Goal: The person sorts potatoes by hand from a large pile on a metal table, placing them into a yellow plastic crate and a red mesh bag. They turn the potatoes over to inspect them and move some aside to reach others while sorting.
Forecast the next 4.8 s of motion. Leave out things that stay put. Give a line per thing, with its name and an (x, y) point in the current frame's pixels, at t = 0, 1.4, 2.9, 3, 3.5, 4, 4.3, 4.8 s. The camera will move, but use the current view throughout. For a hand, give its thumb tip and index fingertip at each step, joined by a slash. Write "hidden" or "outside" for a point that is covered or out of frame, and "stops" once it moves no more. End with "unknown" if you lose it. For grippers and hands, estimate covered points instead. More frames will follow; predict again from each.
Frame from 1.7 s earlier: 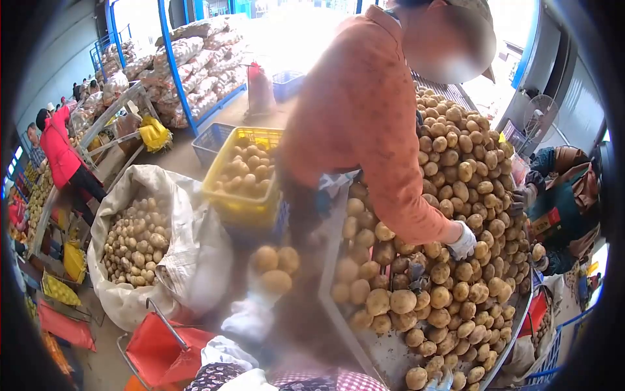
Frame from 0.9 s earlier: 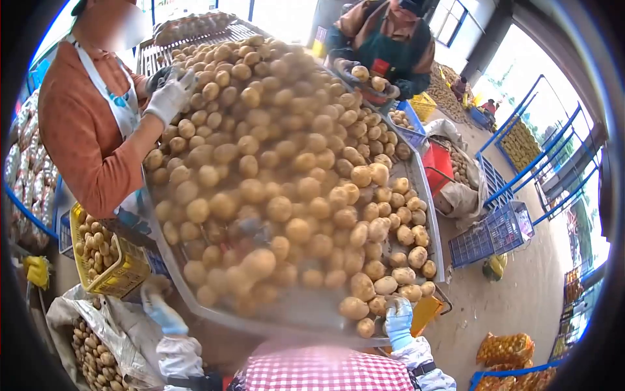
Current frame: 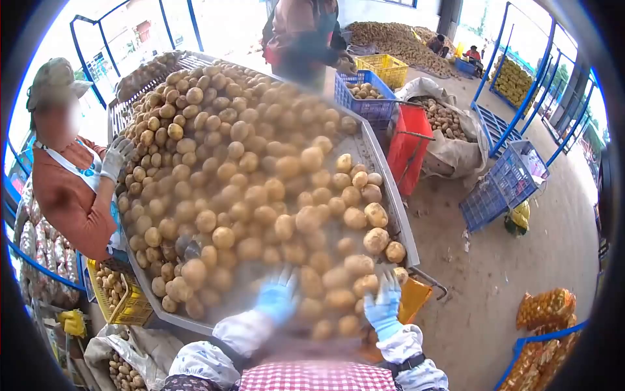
handful of large potatoes: hidden (355, 177) (330, 159) (312, 154) (304, 160) (313, 166) (320, 215) (312, 273)
left hand: (298, 296)/(296, 272) (287, 274)/(275, 246) (287, 271)/(277, 242) (287, 271)/(277, 243) (288, 268)/(278, 241) (288, 268)/(277, 241) (288, 265)/(277, 239) (301, 288)/(291, 261)
right hand: (365, 294)/(377, 271) (357, 183)/(356, 171) (328, 163)/(329, 157) (312, 155)/(314, 150) (308, 156)/(305, 157) (324, 151)/(311, 156) (352, 198)/(321, 202) (322, 256)/(291, 260)

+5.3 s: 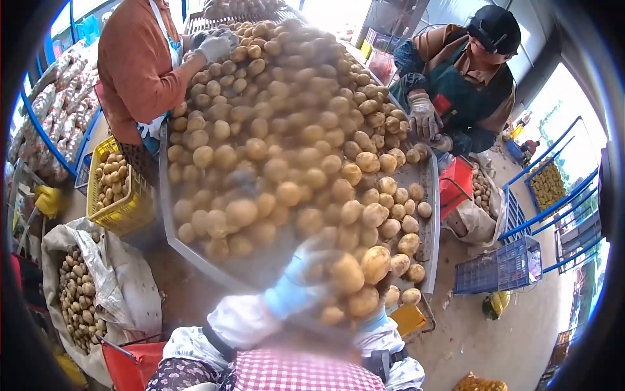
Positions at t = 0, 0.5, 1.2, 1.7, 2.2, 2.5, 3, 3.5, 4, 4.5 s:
handful of large potatoes: (360, 278) (316, 269) (311, 271) (307, 266) (271, 241) (253, 237) (124, 233) hidden hidden hidden
left hand: (338, 285)/(339, 257) (273, 267)/(271, 254) (250, 234)/(256, 228) (291, 272)/(298, 248) (256, 230)/(280, 229) (234, 232)/(249, 225) (104, 235)/(122, 223) (122, 192)/(127, 190) (266, 290)/(277, 252) (344, 256)/(357, 227)
right hand: (392, 270)/(349, 259) (353, 268)/(302, 257) (343, 258)/(299, 252) (336, 259)/(291, 251) (265, 249)/(280, 228) (248, 216)/(246, 195) (312, 241)/(301, 235) (319, 260)/(315, 256) (395, 310)/(388, 300) (406, 339)/(405, 334)

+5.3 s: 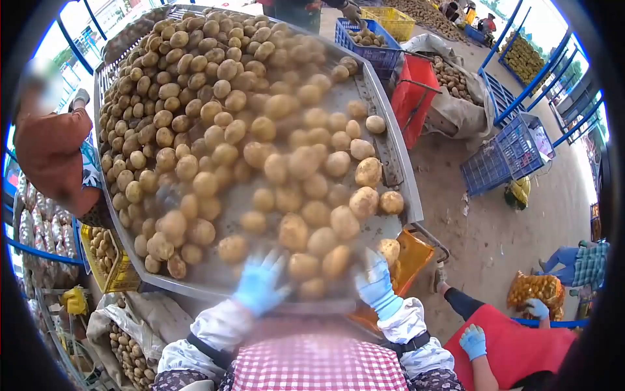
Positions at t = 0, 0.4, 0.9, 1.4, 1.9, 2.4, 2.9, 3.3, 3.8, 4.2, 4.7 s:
large oval potato: (293, 232) (292, 226) (283, 248) hidden hidden hidden hidden hidden hidden hidden hidden
large pale potato: (344, 222) (344, 222) (344, 222) (344, 222) (344, 222) (345, 251) hidden hidden hidden hidden hidden
left hand: (288, 287)/(284, 254) (321, 254)/(325, 229) (261, 237)/(290, 231) (218, 251)/(219, 239) (265, 280)/(271, 256) (263, 274)/(252, 239) (232, 261)/(215, 230) (239, 261)/(219, 229) (242, 263)/(223, 233) stops
right hand: (359, 268)/(364, 248) (413, 241)/(388, 224) (339, 275)/(341, 247) (334, 265)/(337, 247) (310, 256)/(318, 243) (351, 246)/(336, 236) (320, 266)/(317, 251) (326, 259)/(322, 241) (335, 235)/(340, 216) (285, 229)/(280, 201) (288, 235)/(294, 203)

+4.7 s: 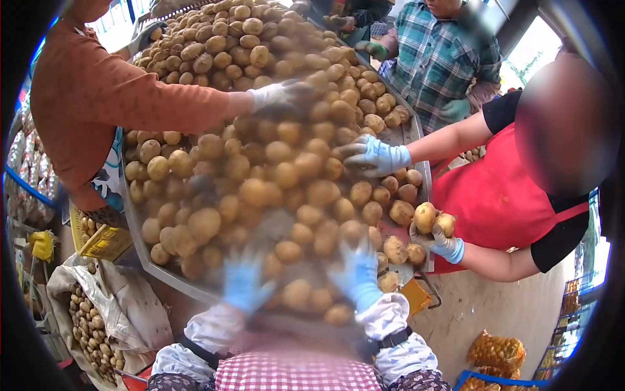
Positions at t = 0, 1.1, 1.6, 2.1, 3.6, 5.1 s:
handful of round potatoes: hidden hidden hidden hidden (223, 262) (251, 275)
left hand: (273, 283)/(264, 250) (302, 242)/(300, 223) (260, 259)/(266, 247) (263, 289)/(265, 267) (200, 244)/(245, 249) (224, 247)/(263, 250)
right hand: (328, 264)/(340, 236) (357, 302)/(373, 281) (342, 300)/(352, 276) (344, 301)/(353, 278) (287, 232)/(278, 228) (296, 271)/(297, 263)

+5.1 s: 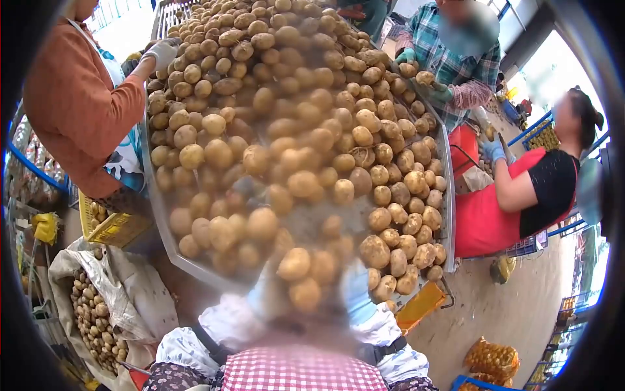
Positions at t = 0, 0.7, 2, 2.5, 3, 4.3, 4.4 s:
handful of round potatoes: (304, 276) (301, 284) (263, 263) (305, 277) (248, 275) hidden hidden
left hand: (281, 249)/(314, 251) (275, 260)/(309, 263) (258, 266)/(265, 243) (275, 258)/(304, 259) (223, 256)/(247, 247) (163, 244)/(154, 227) (196, 254)/(176, 223)
right hand: (330, 269)/(331, 262) (322, 267)/(324, 257) (312, 252)/(328, 225) (334, 289)/(358, 259) (261, 236)/(260, 233) (320, 287)/(334, 259) (328, 280)/(336, 253)

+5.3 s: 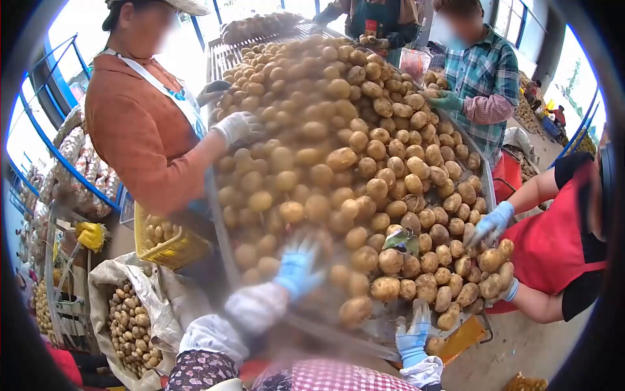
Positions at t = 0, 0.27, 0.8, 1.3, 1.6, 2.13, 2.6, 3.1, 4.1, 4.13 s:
round yellow potato: hidden hidden (287, 245) (352, 313) (350, 311) hidden hidden hidden hidden hidden
left hand: (319, 262)/(314, 233) (267, 210)/(259, 186) (265, 235)/(296, 234) (342, 293)/(369, 302) (344, 302)/(360, 294) (297, 281)/(299, 273) (283, 285)/(280, 266) (280, 287)/(277, 270) (364, 321)/(363, 293) (367, 323)/(364, 294)
right hand: (402, 321)/(417, 303) (402, 320)/(415, 301) (379, 322)/(392, 299) (362, 320)/(366, 293) (398, 314)/(398, 304) (369, 325)/(372, 305) (381, 306)/(388, 282) (360, 267)/(370, 246) (389, 302)/(383, 298) (391, 304)/(385, 300)

